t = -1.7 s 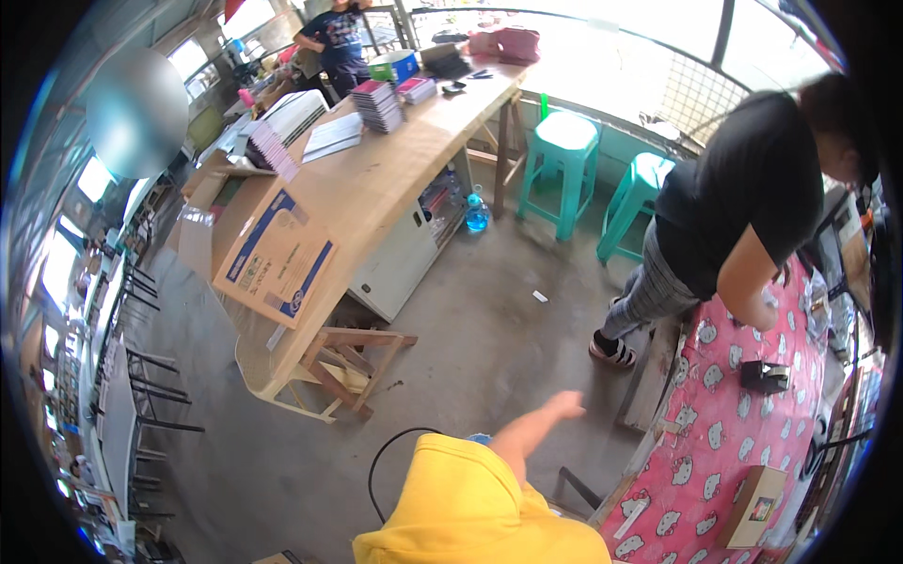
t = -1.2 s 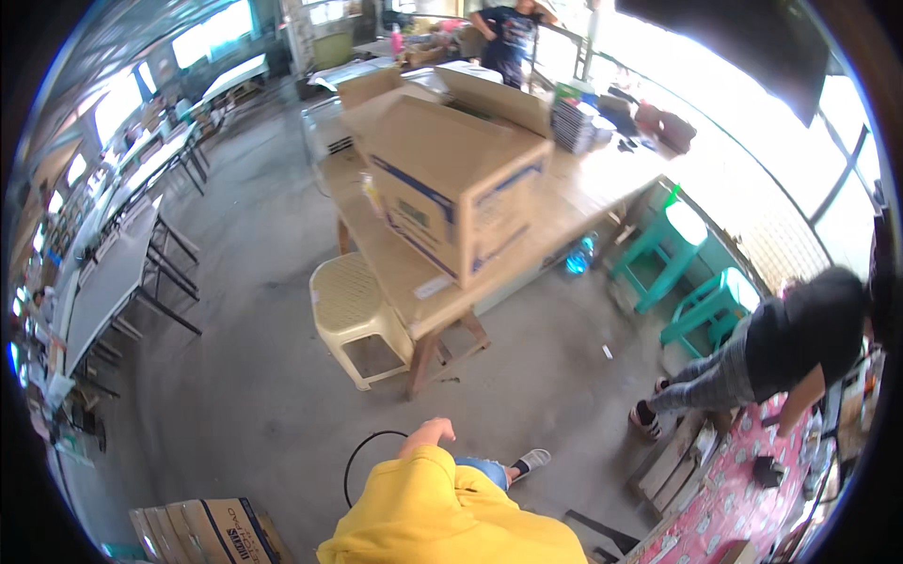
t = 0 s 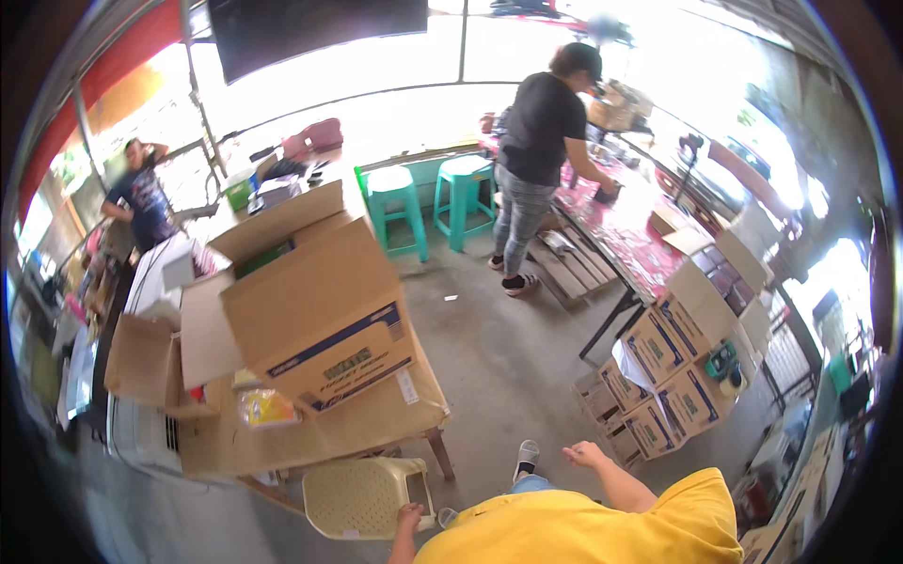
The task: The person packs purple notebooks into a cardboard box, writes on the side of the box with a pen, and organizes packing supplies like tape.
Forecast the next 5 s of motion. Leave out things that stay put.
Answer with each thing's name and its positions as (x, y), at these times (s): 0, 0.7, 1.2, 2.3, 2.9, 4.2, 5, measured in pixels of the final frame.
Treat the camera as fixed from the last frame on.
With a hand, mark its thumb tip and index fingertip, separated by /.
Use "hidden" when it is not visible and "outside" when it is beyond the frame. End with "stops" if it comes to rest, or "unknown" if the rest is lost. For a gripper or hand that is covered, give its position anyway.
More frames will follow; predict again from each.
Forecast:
spiral notebook with floral cover: hidden hidden hidden hidden (630, 220) (674, 193) (734, 257)
blue ballpoint pen: hidden hidden hidden (511, 256) hidden (661, 417) (773, 309)
left hand: (424, 505)/(419, 504) (516, 402)/(505, 399) (428, 317)/(417, 321) (459, 159)/(457, 155) (480, 236)/(484, 243) (660, 204)/(663, 200) (718, 276)/(721, 275)
right hand: (562, 452)/(568, 459) (627, 412)/(627, 424) (539, 282)/(541, 293) (503, 253)/(501, 261) (465, 300)/(458, 299) (656, 411)/(644, 410) (776, 298)/(763, 305)

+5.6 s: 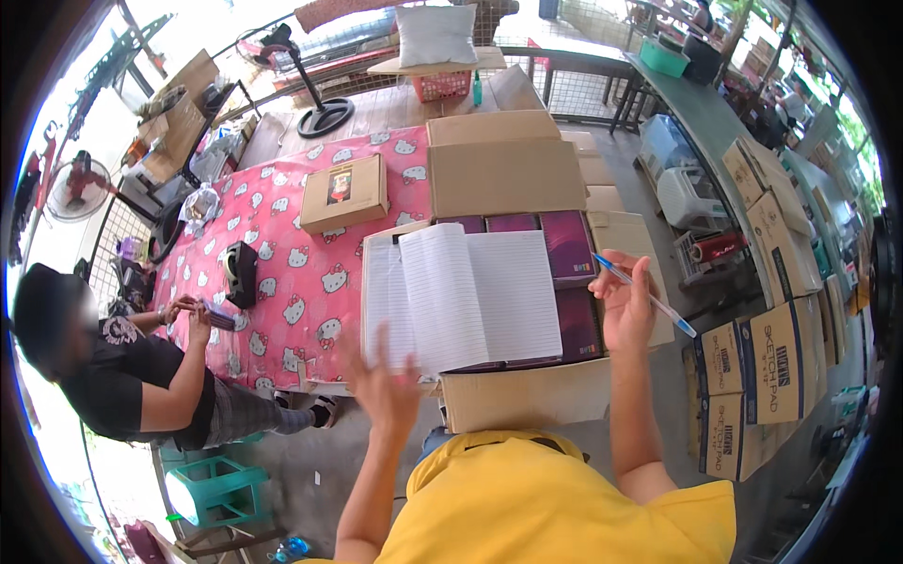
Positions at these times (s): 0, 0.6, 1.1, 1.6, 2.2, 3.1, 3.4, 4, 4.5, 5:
spiral notebook with floral cover: (463, 299) (460, 307) (456, 311) (457, 309) (503, 287) (417, 526) outside outside outside outside
blue ballpoint pen: (645, 295) (547, 239) (496, 248) (499, 239) (570, 273) (452, 462) (418, 505) outside hidden hidden
left hand: (410, 354)/(378, 326) (478, 318)/(475, 283) (479, 322)/(475, 287) (478, 324)/(471, 285) (516, 371)/(501, 315) (434, 544)/(430, 538) outside outside outside outside
right hand: (650, 260)/(610, 257) (508, 221)/(505, 235) (467, 240)/(485, 254) (473, 239)/(487, 252) (562, 290)/(564, 309) (456, 471)/(446, 480) (425, 518)/(424, 515) outside (530, 496)/(539, 484) (588, 511)/(594, 501)

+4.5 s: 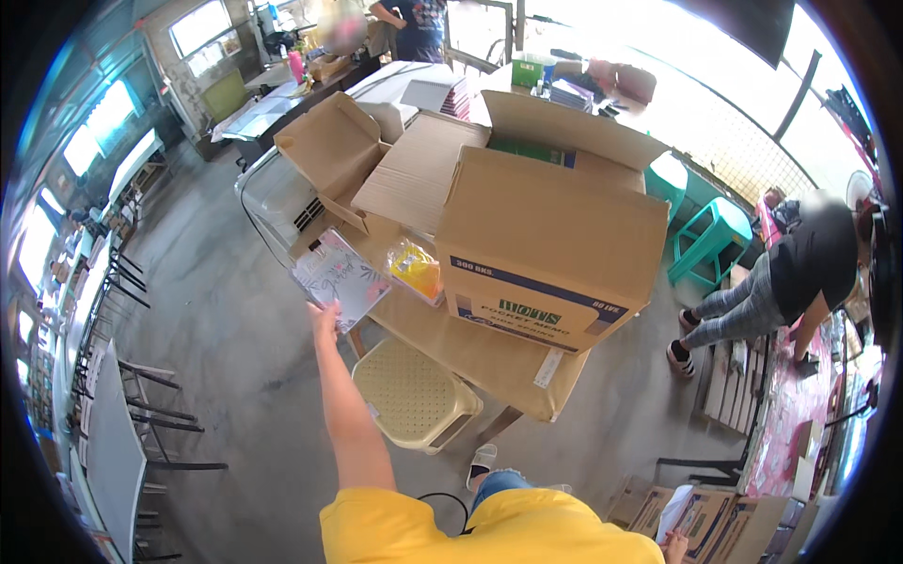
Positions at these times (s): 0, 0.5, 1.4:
left hand: (335, 304)/(323, 297) (385, 310)/(385, 309) unknown
right hand: (673, 523)/(664, 531) (633, 562)/outside outside

